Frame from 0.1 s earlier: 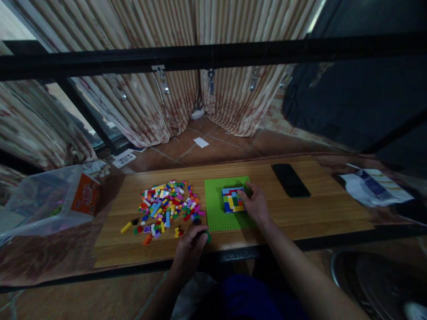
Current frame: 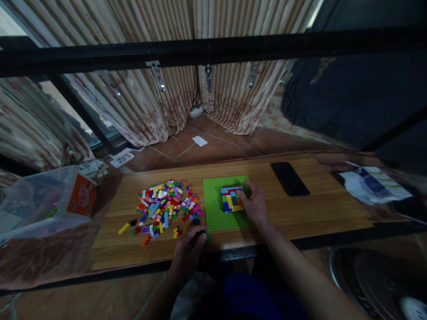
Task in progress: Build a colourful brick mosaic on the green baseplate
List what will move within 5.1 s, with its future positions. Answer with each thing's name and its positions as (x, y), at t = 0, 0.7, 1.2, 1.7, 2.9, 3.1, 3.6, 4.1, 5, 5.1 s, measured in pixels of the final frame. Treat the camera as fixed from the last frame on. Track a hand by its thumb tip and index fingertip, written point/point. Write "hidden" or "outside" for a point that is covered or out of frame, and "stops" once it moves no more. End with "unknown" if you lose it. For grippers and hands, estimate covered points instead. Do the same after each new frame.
small dark green brick: (207, 237) (206, 237) (205, 237) (206, 234) (224, 195) (224, 194) (223, 192) (225, 192) (223, 191) (221, 192)
left hand: (204, 235)/(207, 230) (205, 235)/(207, 228) (202, 232)/(206, 227) (206, 230)/(206, 224) (225, 197)/(227, 191) (225, 197)/(225, 189) (223, 191)/(218, 184) (227, 189)/(226, 187) (224, 186)/(226, 190) (220, 186)/(225, 188)
right hand: (239, 190)/(244, 183) (253, 188)/(248, 183) (263, 196)/(258, 193) (264, 198)/(258, 196) (263, 197)/(258, 197) stops

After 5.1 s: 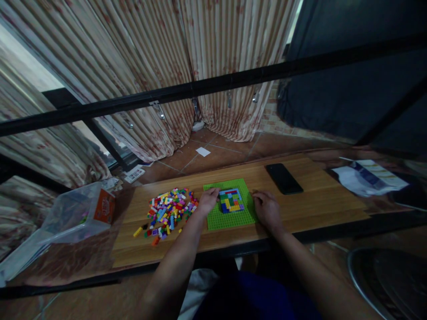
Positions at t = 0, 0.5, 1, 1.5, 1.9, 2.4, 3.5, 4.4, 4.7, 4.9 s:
left hand: (218, 190)/(223, 191) (221, 195)/(224, 192) (248, 198)/(238, 184) (249, 204)/(237, 187) (241, 203)/(233, 188) stops
right hand: (256, 197)/(251, 199) (256, 198)/(252, 198) (256, 198)/(252, 198) (256, 196)/(253, 195) (273, 177)/(295, 173) (271, 178)/(291, 174) (283, 192)/(304, 180) (293, 185)/(298, 174) (277, 214)/(275, 205) (263, 210)/(256, 205)

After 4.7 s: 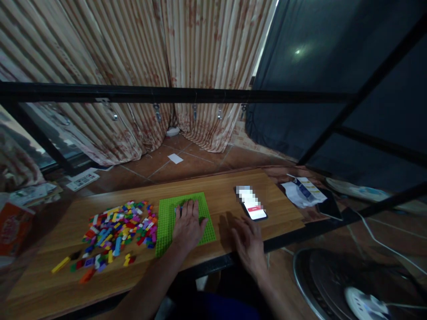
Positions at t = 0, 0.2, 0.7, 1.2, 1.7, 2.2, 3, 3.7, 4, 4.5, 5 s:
left hand: (205, 217)/(198, 202) (205, 218)/(198, 201) (207, 219)/(198, 201) (196, 231)/(192, 217) (194, 230)/(193, 218) stops
right hand: (236, 230)/(235, 221) (224, 226)/(219, 220) (223, 216)/(217, 214) (261, 214)/(261, 209) (260, 211)/(259, 208) (244, 220)/(242, 216) (242, 199)/(245, 193) (256, 217)/(261, 212) (257, 209)/(262, 204) (252, 205)/(257, 201) (240, 218)/(240, 210)

